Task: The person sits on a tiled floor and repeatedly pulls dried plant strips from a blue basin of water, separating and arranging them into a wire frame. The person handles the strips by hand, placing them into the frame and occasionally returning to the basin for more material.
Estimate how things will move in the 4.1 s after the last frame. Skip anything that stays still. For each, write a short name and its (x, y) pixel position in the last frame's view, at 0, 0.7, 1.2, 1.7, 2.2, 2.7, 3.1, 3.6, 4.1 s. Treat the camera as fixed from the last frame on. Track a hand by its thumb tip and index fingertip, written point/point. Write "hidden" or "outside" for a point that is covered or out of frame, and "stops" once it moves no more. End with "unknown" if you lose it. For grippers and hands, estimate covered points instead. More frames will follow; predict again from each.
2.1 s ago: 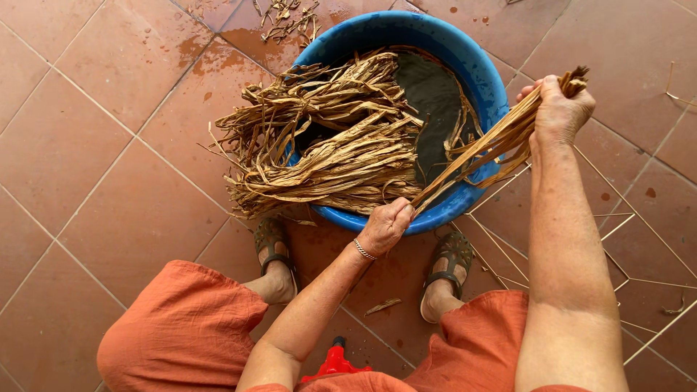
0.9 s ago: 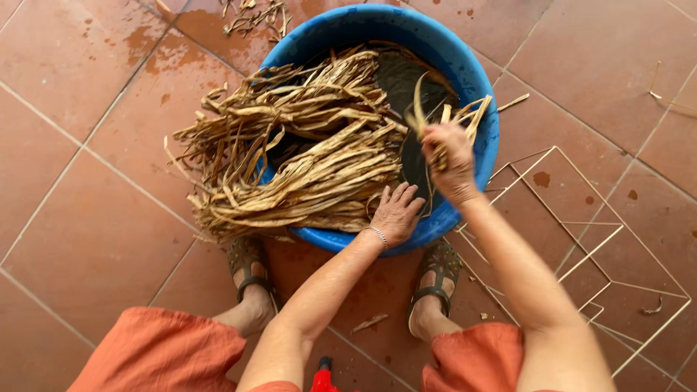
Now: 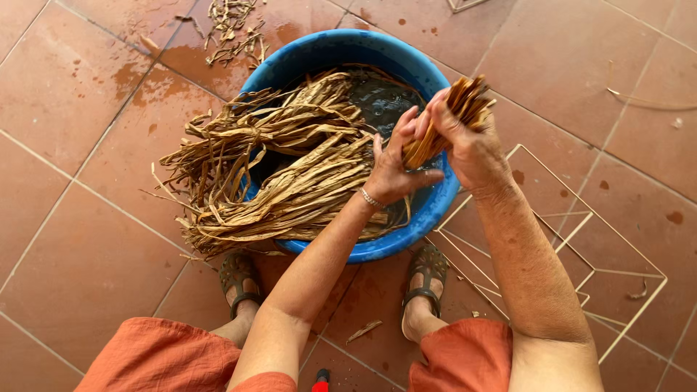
thick bundle of tan plant strips: (441, 128) (527, 197) (585, 281) outside (600, 292) (616, 293) stops
thin bunch of wet plant strips: hidden hidden hidden hidden hidden hidden hidden (399, 178) (397, 143)
left hand: (439, 176)/(419, 122) (398, 185)/(393, 179) (462, 203)/(456, 193) (555, 189)/(652, 175) (412, 227)/(424, 210) (327, 187)/(325, 177) (340, 179)/(340, 174) (390, 193)/(393, 186) (390, 155)/(397, 171)
right hand: (440, 102)/(434, 106) (643, 186)/(619, 184) (668, 351)/(648, 344) outside (471, 333)/(480, 317) (522, 330)/(528, 326) (439, 221)/(439, 216) (404, 157)/(396, 162) (411, 102)/(398, 118)

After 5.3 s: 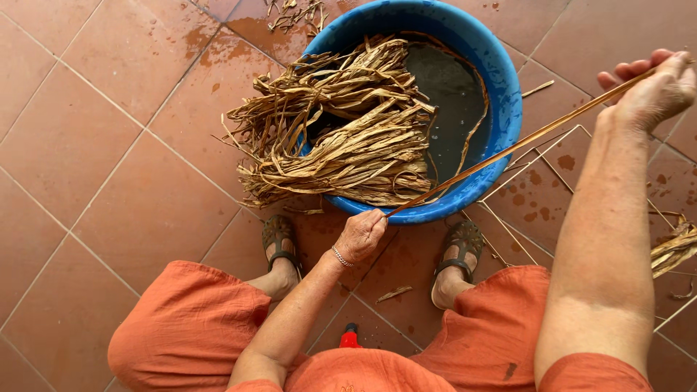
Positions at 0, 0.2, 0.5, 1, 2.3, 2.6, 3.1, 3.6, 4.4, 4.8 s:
thin bunch of wet plant strips: (528, 139) (533, 120) (554, 76) (571, 84) (414, 186) (424, 165) (439, 156) (511, 135) (530, 135) (541, 136)
left hand: (383, 218)/(381, 222) (376, 210)/(376, 205) (376, 235)/(377, 208) (364, 208)/(366, 209) (354, 159)/(346, 150) (352, 154)/(349, 150) (431, 166)/(428, 154) (504, 152)/(496, 147) (434, 212)/(431, 217) (382, 242)/(379, 245)
right hand: (688, 58)/(660, 53) outside/(693, 44) (695, 28)/(655, 30) outside/(667, 36) (407, 185)/(410, 185) (413, 160)/(412, 165) (455, 146)/(440, 142) (536, 117)/(510, 123) (648, 41)/(626, 44) outside

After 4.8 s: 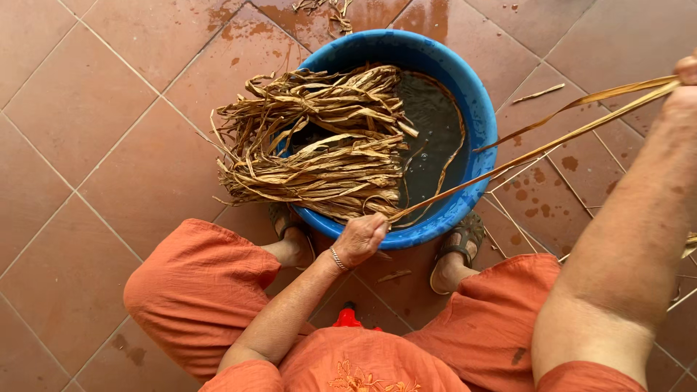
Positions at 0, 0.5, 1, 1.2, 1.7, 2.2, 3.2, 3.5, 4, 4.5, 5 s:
thin bunch of wet plant strips: (550, 131) (483, 115) (423, 166) (414, 175) (406, 188) (402, 169) (458, 150) (483, 142) (535, 118) (434, 163) (417, 161)
left hand: (386, 223)/(383, 227) (369, 175)/(367, 172) (364, 152)/(364, 154) (379, 187)/(382, 185) (382, 242)/(383, 236) (385, 156)/(391, 153) (420, 187)/(419, 201) (417, 196)/(416, 209) (378, 218)/(380, 218) (361, 162)/(360, 154) (392, 165)/(392, 168)
right hand: outside (518, 63)/(502, 67) (410, 147)/(412, 150) (412, 146)/(403, 155) (403, 168)/(401, 169) (395, 164)/(401, 155) (501, 89)/(488, 95) (565, 61)/(552, 66) (693, 23)/(665, 48) (428, 137)/(423, 137) (411, 146)/(407, 145)

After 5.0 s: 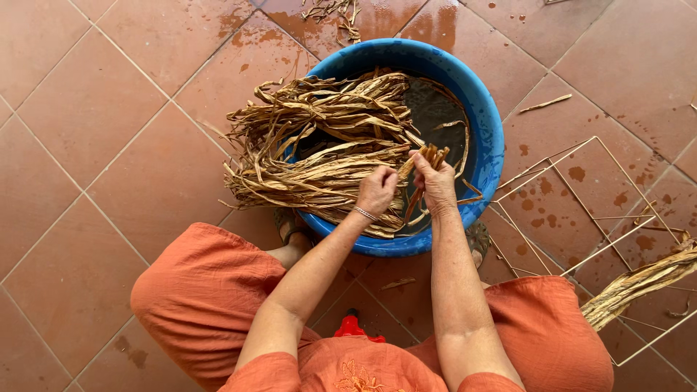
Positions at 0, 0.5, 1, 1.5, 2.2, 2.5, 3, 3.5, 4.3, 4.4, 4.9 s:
thin bunch of wet plant strips: (423, 169) (466, 154) (488, 162) (532, 140) (464, 143) (443, 197) (427, 178) (454, 159) (496, 154) (503, 152) (539, 133)
left hand: (397, 173)/(397, 175) (459, 155)/(454, 160) (446, 201)/(440, 205) (395, 226)/(393, 227) (375, 184)/(376, 181) (348, 155)/(345, 147) (397, 179)/(391, 184) (446, 165)/(444, 157) (449, 199)/(441, 204) (437, 207)/(431, 212) (395, 226)/(390, 230)
right hand: (417, 153)/(413, 152) (468, 136)/(458, 140) (557, 110)/(543, 112) (661, 76)/(641, 75) (478, 117)/(472, 118) (413, 184)/(411, 184) (428, 153)/(423, 154) (454, 140)/(446, 138) (578, 97)/(561, 102) (591, 92)/(574, 97) (658, 72)/(640, 69)

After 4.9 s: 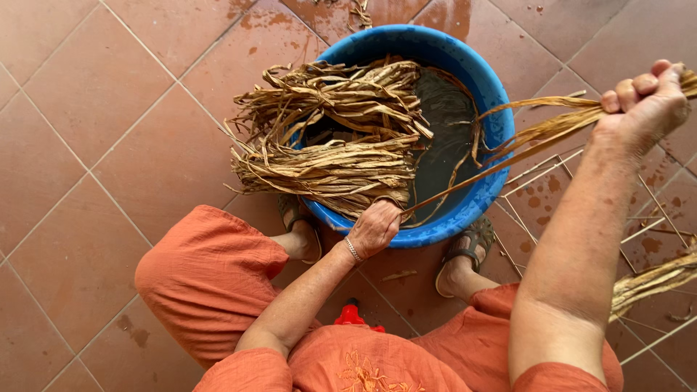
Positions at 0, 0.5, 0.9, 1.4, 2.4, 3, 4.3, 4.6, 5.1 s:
thin bunch of wet plant strips: (550, 128) (582, 97) (454, 156) (446, 176) (481, 154) (507, 147) (443, 183) (437, 159) (443, 147)
left hand: (398, 218)/(394, 221) (399, 216)/(403, 201) (377, 157)/(377, 153) (382, 150)/(380, 153) (467, 168)/(461, 170) (428, 210)/(424, 215) (374, 167)/(372, 166) (402, 175)/(399, 176) (428, 144)/(431, 143)
right hand: (678, 70)/(659, 67) outside (468, 123)/(459, 129) (438, 154)/(440, 159) (504, 128)/(491, 134) (592, 99)/(579, 105) (423, 184)/(419, 186) (451, 136)/(446, 140) (437, 133)/(426, 132)

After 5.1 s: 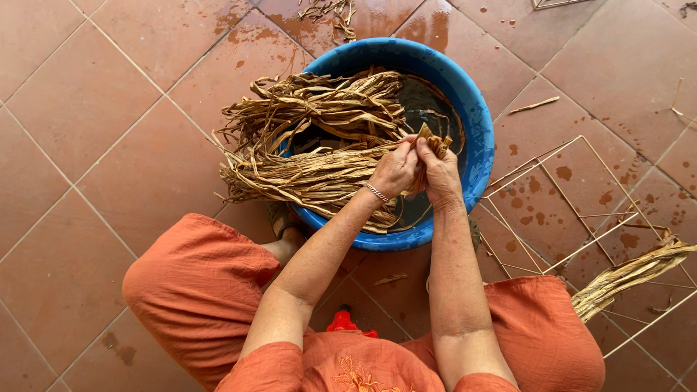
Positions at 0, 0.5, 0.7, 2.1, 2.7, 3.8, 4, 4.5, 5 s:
thin bunch of wet plant strips: (428, 152) (441, 164) (465, 166) (533, 122) (427, 196) (433, 161) (464, 167) (497, 150) (527, 123)
left hand: (413, 150)/(416, 149) (426, 184)/(422, 193) (420, 208)/(415, 215) (383, 229)/(387, 212) (355, 181)/(357, 174) (417, 174)/(414, 187) (411, 207)/(408, 214) (376, 231)/(373, 231) (354, 223)/(356, 212)
right hand: (421, 139)/(411, 138) (470, 130)/(459, 136) (517, 120)/(504, 126) (652, 80)/(634, 81) (402, 196)/(401, 192) (450, 136)/(440, 140) (513, 133)/(499, 135) (590, 115)/(573, 120) (643, 96)/(624, 114)

